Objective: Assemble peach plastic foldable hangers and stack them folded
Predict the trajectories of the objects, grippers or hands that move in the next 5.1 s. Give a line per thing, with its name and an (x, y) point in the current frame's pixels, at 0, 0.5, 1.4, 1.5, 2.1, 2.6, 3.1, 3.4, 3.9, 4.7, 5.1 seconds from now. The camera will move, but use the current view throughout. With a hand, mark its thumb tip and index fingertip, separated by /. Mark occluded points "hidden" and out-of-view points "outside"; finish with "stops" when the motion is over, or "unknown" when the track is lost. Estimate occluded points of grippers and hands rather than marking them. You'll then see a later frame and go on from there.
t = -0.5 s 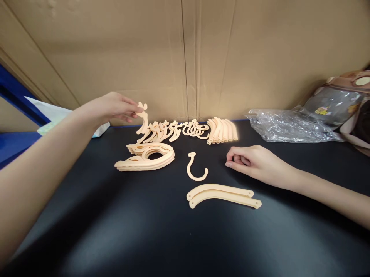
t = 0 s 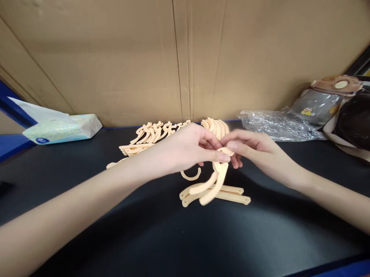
peach plastic hanger hook: (187, 178) (187, 178) (187, 178) (187, 178) (187, 178) (187, 178) (192, 181) (192, 181) (192, 180) (193, 177) (209, 190)
short peach hanger end piece: (217, 185) (223, 149) (210, 169) (210, 170) (212, 168) (220, 163) (221, 163) (220, 164) (220, 164) (210, 166) (210, 166)
short peach hanger end piece: (210, 180) (221, 144) (212, 164) (212, 164) (215, 163) (222, 159) (222, 159) stops
left hand: (230, 157)/(224, 162) (223, 160)/(228, 175) (208, 169)/(208, 169) (207, 169)/(205, 168) (203, 164)/(201, 158) (198, 169)/(202, 167) (189, 173)/(195, 173) (191, 179)/(193, 178) (188, 178)/(188, 178) (184, 175)/(188, 177) (196, 188)/(206, 191)
right hand: (227, 144)/(220, 147) (234, 133)/(234, 136) (222, 160)/(220, 160) (222, 161)/(219, 160) (223, 160)/(219, 159) (230, 156)/(227, 156) (228, 156)/(225, 156) (228, 156)/(224, 155) (227, 155)/(223, 151) (230, 148)/(225, 149) (223, 169)/(208, 156)

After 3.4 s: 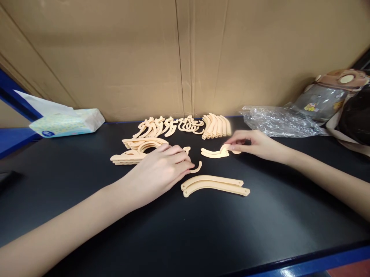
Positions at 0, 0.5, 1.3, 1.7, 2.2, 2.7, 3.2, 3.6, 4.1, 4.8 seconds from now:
peach plastic hanger hook: (193, 171) (192, 170) (193, 167) (209, 178) (214, 178) (213, 177) (207, 165) (206, 156) (210, 155) (220, 144)
left hand: (192, 169)/(193, 169) (189, 169)/(189, 169) (184, 166)/(188, 168) (196, 177)/(205, 180) (209, 192)/(215, 193) (207, 191)/(213, 192) (209, 190)/(199, 187) (202, 174)/(201, 164) (200, 171)/(202, 160) (205, 193)/(195, 192)
right hand: (228, 148)/(224, 149) (227, 147)/(223, 145) (230, 141)/(225, 142) (223, 160)/(208, 147) (220, 167)/(212, 164) (222, 164)/(213, 163) (219, 171)/(222, 170) (217, 174)/(220, 170) (218, 173)/(216, 180) (221, 165)/(225, 169)

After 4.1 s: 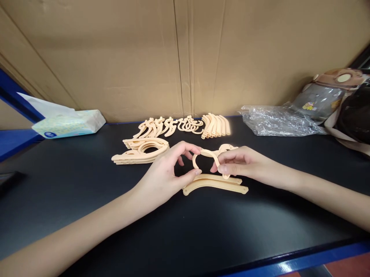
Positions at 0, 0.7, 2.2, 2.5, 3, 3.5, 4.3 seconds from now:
peach plastic hanger hook: (208, 154) (218, 143) (218, 144) (217, 145) (217, 144) (213, 142) (214, 142)
long curved peach hanger arm: (215, 184) (215, 185) (200, 176) (180, 181) (183, 179) (181, 178) (185, 175)
left hand: (199, 170)/(201, 159) (204, 190)/(194, 190) (193, 152)/(195, 153) (195, 151)/(192, 168) (201, 167)/(193, 181) (200, 172)/(197, 178) (190, 177)/(189, 181)
right hand: (216, 171)/(215, 178) (219, 164)/(223, 167) (219, 168)/(224, 170) (218, 167)/(222, 170) (216, 167)/(221, 171) (206, 164)/(212, 163) (210, 159)/(211, 162)

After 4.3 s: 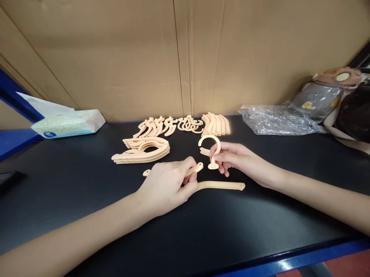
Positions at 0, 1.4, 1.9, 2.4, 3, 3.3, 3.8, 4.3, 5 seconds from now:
long curved peach hanger arm: (186, 173) (195, 172) (196, 173) (197, 172) (196, 172) (197, 173) (200, 175) stops
left hand: (191, 175)/(190, 179) (200, 175)/(198, 176) (202, 174)/(202, 173) (202, 172)/(200, 173) (201, 173)/(199, 173) (200, 174)/(199, 173) (200, 177)/(197, 180) (201, 177)/(194, 184) (201, 176)/(194, 182)
right hand: (211, 157)/(212, 160) (215, 154)/(214, 148) (215, 156)/(210, 148) (213, 157)/(212, 149) (212, 155)/(218, 150) (213, 156)/(220, 150) (213, 158)/(222, 154) stops

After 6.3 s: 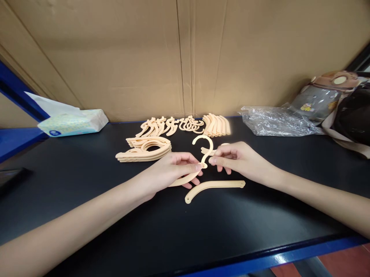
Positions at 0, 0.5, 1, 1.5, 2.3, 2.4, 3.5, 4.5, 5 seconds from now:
peach plastic hanger hook: (208, 140) (197, 142) (195, 138) (198, 146) (200, 146) (201, 147) (202, 143) (204, 148) (205, 148)
long curved peach hanger arm: (181, 182) (174, 183) (173, 184) (173, 185) (172, 189) (172, 189) (174, 188) (178, 188) (179, 188)
long curved peach hanger arm: (214, 184) (210, 182) (217, 175) (218, 173) (218, 174) (218, 175) (217, 177) (222, 175) (222, 149)
left hand: (207, 166)/(204, 172) (198, 163)/(197, 165) (200, 158)/(202, 166) (200, 162)/(206, 166) (203, 168)/(208, 170) (204, 169)/(208, 172) (204, 166)/(209, 171) (205, 171)/(208, 181) (209, 177)/(206, 185)
right hand: (208, 162)/(214, 169) (209, 184)/(206, 185) (211, 179)/(215, 181) (213, 175)/(218, 175) (213, 176)/(219, 174) (213, 177)/(219, 176) (212, 181)/(216, 180) (213, 179)/(221, 176) (213, 171)/(217, 164)

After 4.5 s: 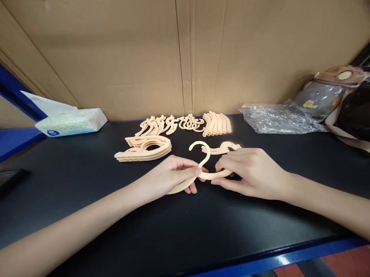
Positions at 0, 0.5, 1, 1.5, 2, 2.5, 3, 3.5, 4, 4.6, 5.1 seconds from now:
peach plastic hanger hook: (205, 146) (206, 146) (207, 148) (216, 145) (216, 160) (215, 161) (215, 160) (216, 160) (218, 161) (219, 166) (217, 163)
long curved peach hanger arm: (179, 188) (180, 189) (196, 182) (209, 180) (214, 180) (214, 179) (216, 178) (216, 176) (218, 177) (218, 177) hidden
long curved peach hanger arm: (223, 174) (224, 147) (213, 145) (219, 139) (220, 155) (218, 158) (219, 156) (220, 157) (221, 157) (215, 159) (214, 159)
short peach hanger end piece: (220, 151) (220, 151) (220, 151) (220, 151) (220, 151) (220, 151) (220, 151) (219, 150) (217, 151) (216, 163) (220, 177)
left hand: (206, 170)/(209, 181) (210, 176)/(207, 185) (213, 183)/(202, 194) (207, 184)/(211, 180) (206, 182)/(212, 178) (206, 181)/(211, 181) (204, 181)/(211, 180) (202, 177)/(210, 171) (205, 179)/(209, 176) (202, 176)/(218, 162) (207, 181)/(207, 177)
right hand: (214, 179)/(223, 175) (215, 171)/(219, 163) (218, 167)/(211, 162) (227, 154)/(224, 155) (229, 157)/(220, 157) (230, 157)/(219, 159) (234, 141)/(230, 143) (235, 149)/(235, 148) (234, 149)/(235, 153) (222, 162)/(234, 161) (219, 171)/(233, 166)

